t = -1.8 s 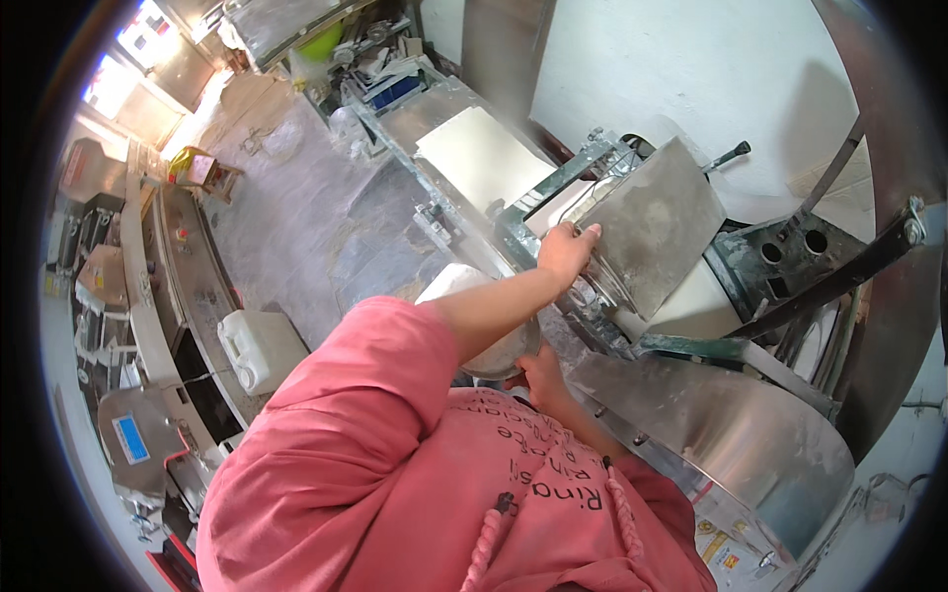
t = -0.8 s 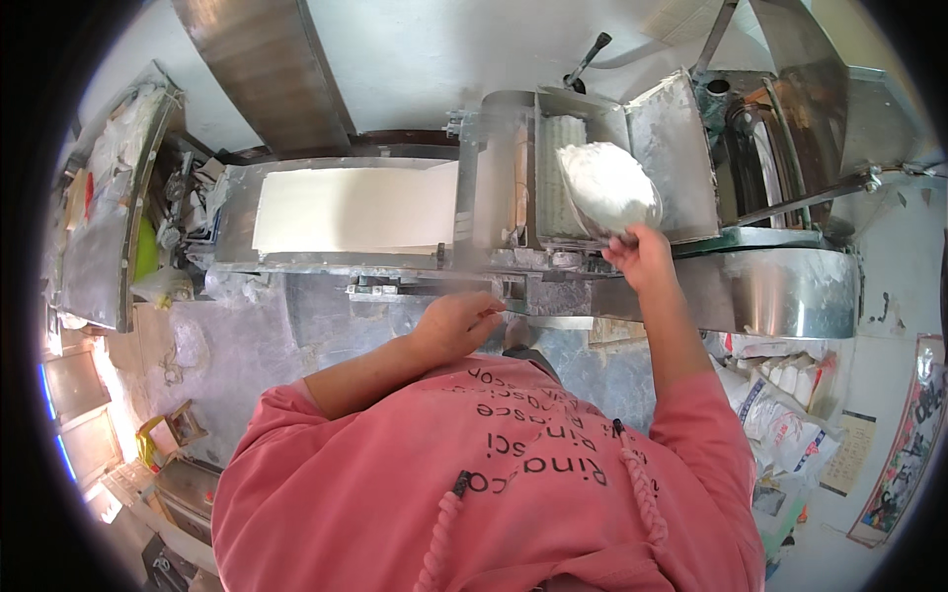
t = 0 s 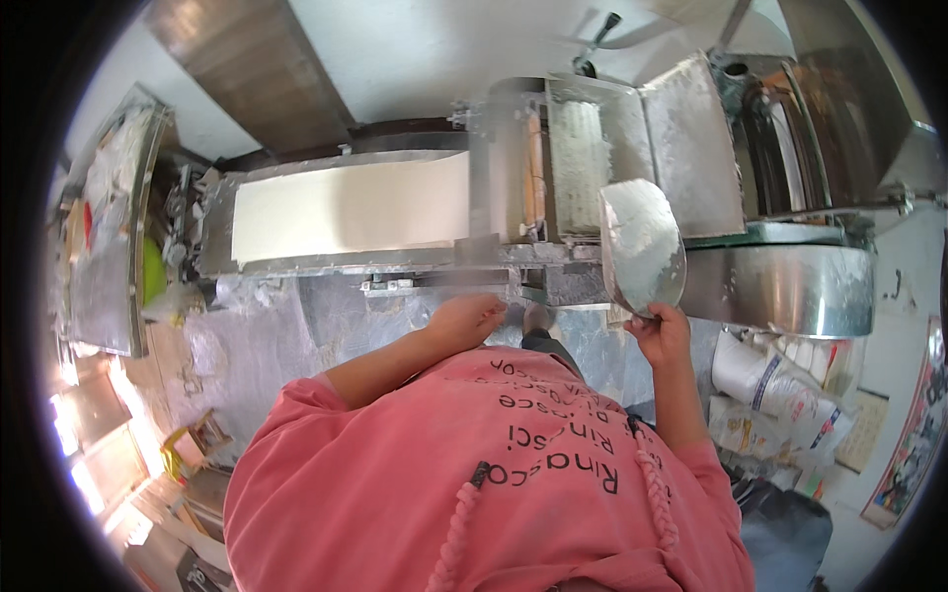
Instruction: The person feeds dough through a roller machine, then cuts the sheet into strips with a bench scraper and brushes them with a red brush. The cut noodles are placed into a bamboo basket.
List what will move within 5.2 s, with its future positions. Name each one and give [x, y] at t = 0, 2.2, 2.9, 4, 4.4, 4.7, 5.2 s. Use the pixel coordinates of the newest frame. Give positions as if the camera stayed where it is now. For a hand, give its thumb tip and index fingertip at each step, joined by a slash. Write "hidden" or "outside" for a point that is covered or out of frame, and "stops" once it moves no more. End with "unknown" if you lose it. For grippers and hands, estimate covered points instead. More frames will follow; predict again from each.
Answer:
metal flour scoop: [643, 247] [829, 337] [818, 315] [821, 216] [857, 237] hidden hidden
long pale dough sheet: hidden hidden hidden [872, 169] [872, 169] [872, 169] [772, 91]
right hand: [654, 307]/[647, 295] [825, 355]/[824, 356] [829, 323]/[830, 325] [820, 228]/[815, 226] [831, 223]/[829, 214] [811, 235]/[812, 225] [838, 184]/[840, 174]

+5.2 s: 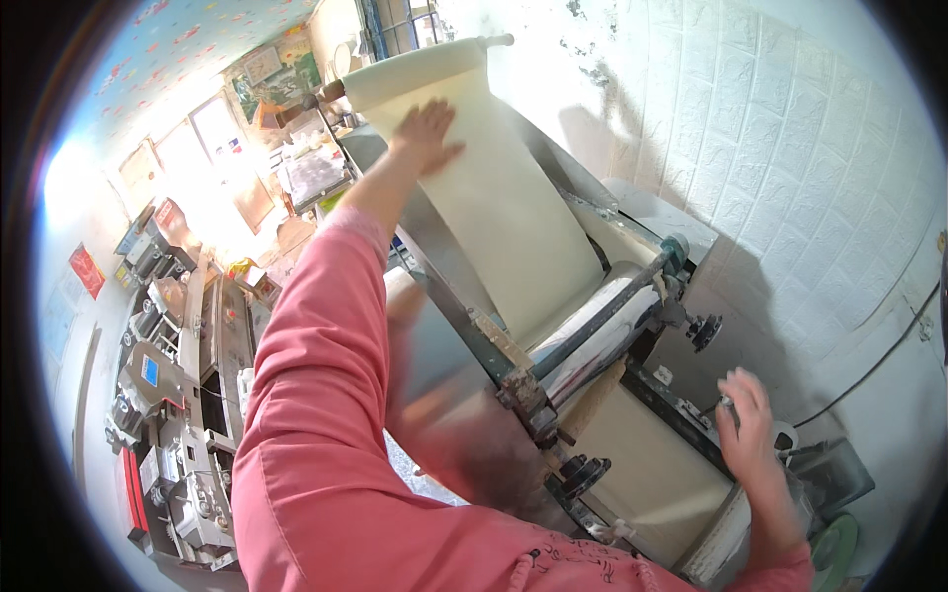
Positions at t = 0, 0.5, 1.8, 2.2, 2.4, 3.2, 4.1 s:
long pale dough sheet: [501, 207] [502, 224] [456, 226] [451, 204] [447, 200] [603, 440] [609, 446]
left hand: [462, 139]/[454, 106] [452, 143]/[450, 105] [403, 140]/[400, 124] [413, 138]/[395, 121] [420, 135]/[405, 117] [404, 150]/[403, 127] [422, 182]/[405, 159]
right hand: [723, 411]/[725, 387] [486, 134]/[494, 101] [646, 432]/[647, 425] [620, 457]/[624, 449] [619, 454]/[624, 447] [619, 409]/[627, 400] [626, 418]/[625, 418]

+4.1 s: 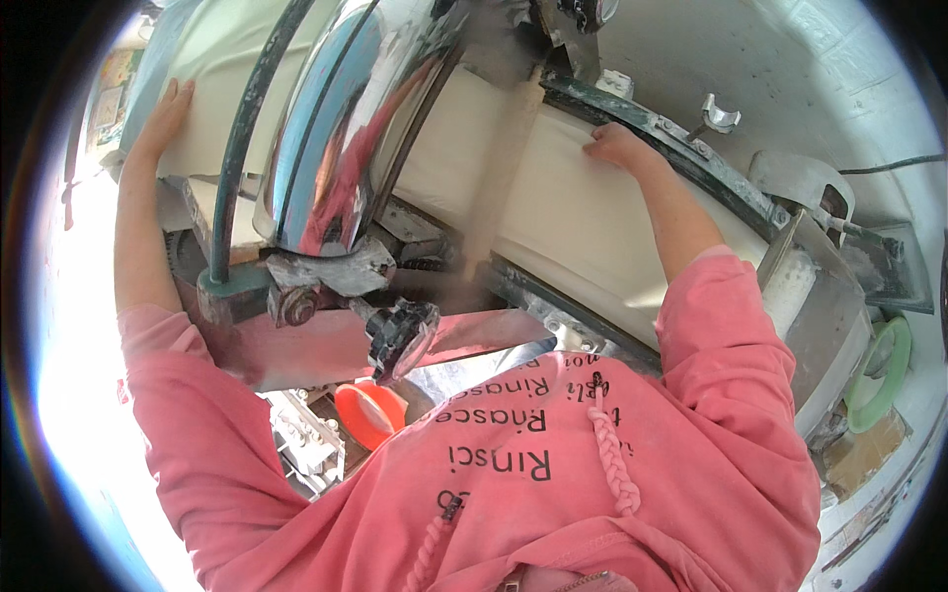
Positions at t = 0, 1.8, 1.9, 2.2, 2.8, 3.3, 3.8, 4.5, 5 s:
long pale dough sheet: [560, 207] [590, 220] [589, 220] [594, 221] [598, 225] [598, 225] [594, 226] [585, 225] [585, 222]
left hand: [189, 86]/[175, 82] [525, 226]/[535, 225] [520, 222]/[532, 218] [525, 232]/[535, 232] [529, 224]/[536, 219] [523, 226]/[532, 220] [518, 224]/[527, 216] [515, 226]/[520, 221] [512, 227]/[519, 220]
right hand: [591, 153]/[594, 151] [577, 151]/[588, 136] [573, 149]/[585, 136] [577, 151]/[585, 140] [577, 154]/[587, 144] [576, 153]/[584, 147] [572, 153]/[578, 141] [558, 145]/[560, 152] [558, 141]/[558, 147]

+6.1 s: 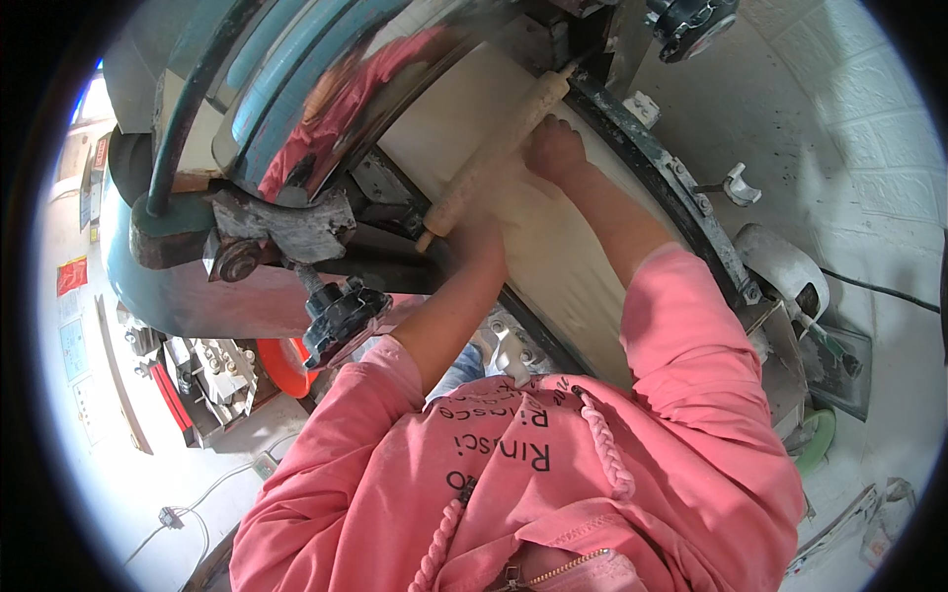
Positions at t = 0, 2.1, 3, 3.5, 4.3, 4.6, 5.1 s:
hinged steel hopper lid: hidden [742, 498] [651, 500] [651, 500] hidden hidden hidden
long pale dough sheet: [545, 237] [582, 434] hidden hidden hidden hidden hidden
black-handled machine lever: hidden [827, 364] [840, 329] hidden hidden hidden hidden
left hand: [496, 215]/[465, 217] [399, 299]/[406, 290] [410, 278]/[420, 271] [336, 365]/[292, 361] [256, 246]/[254, 239] [262, 207]/[264, 200] [286, 185]/[288, 185]
right hand: [534, 148]/[539, 137] [768, 481]/[759, 486] [869, 319]/[848, 325] [856, 333]/[882, 343] [214, 239]/[214, 234] [231, 167]/[233, 161] [265, 54]/[271, 42]

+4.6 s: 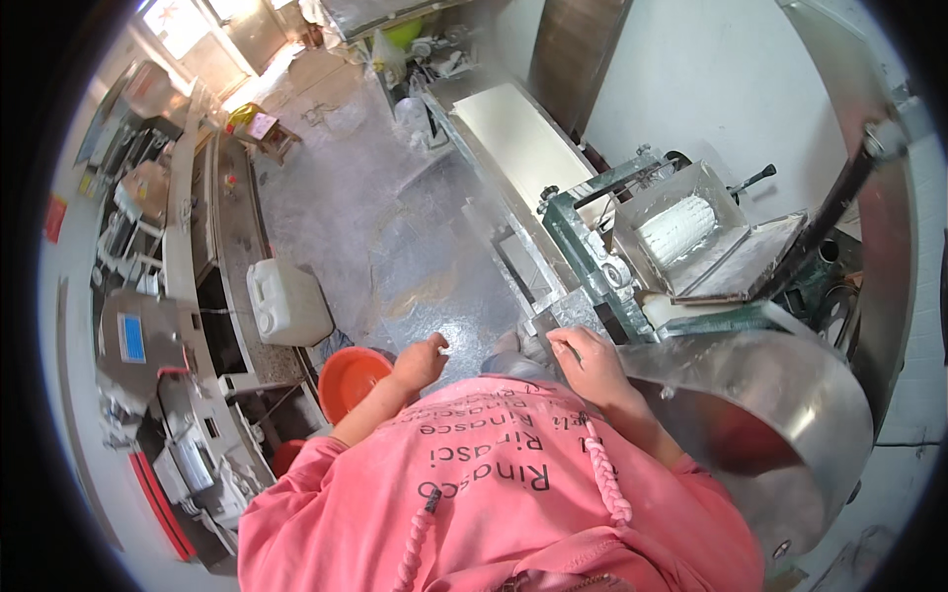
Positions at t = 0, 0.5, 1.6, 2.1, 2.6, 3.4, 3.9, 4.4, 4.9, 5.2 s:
hinged steel hopper lid: [745, 259] [745, 259] [693, 205] [673, 225] stops
black-handled machine lever: [757, 178] [757, 178] [757, 178] [757, 178] [757, 178] [757, 178] [766, 204] [760, 198] [762, 199] [753, 204]
left hand: [443, 363]/[442, 352] [408, 313]/[403, 310] [546, 207]/[547, 201] [556, 221]/[570, 208] [517, 232]/[533, 228] [478, 211]/[474, 208] [387, 293]/[381, 295] [420, 270]/[413, 268] [395, 294]/[386, 293] [408, 278]/[401, 277]
right hand: [558, 349]/[554, 339] [693, 255]/[700, 246] [650, 200]/[664, 200] [647, 200]/[664, 199] [647, 198]/[661, 198] [654, 199]/[661, 200] [785, 183]/[780, 190] [783, 180]/[778, 188] [785, 181]/[780, 189] [776, 191]/[769, 199]

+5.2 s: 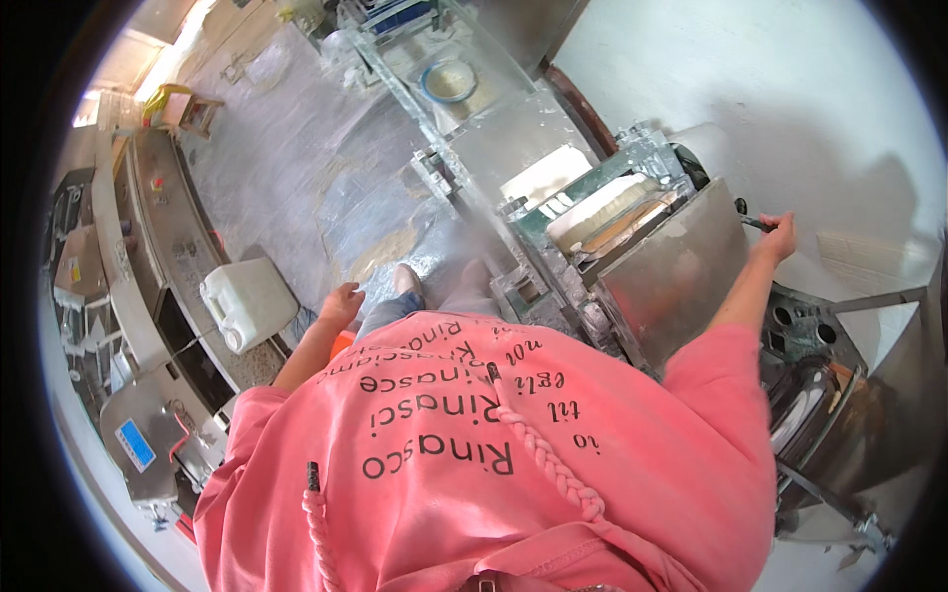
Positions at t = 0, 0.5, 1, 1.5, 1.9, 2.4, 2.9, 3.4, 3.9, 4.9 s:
left hand: [364, 295]/[356, 287] [349, 303]/[341, 298] [361, 310]/[354, 305] [371, 348]/[366, 345] [372, 342]/[367, 336] [456, 380]/[452, 375] [672, 522]/[699, 521] [691, 540]/[701, 512] [689, 562]/[689, 529] [390, 335]/[386, 322]
right hand: [790, 210]/[779, 218] [670, 203]/[677, 200] [666, 203]/[674, 205] [668, 207]/[675, 207] [676, 190]/[682, 188] [474, 492]/[465, 484] [786, 537]/[794, 531] [878, 461]/[884, 475] unknown

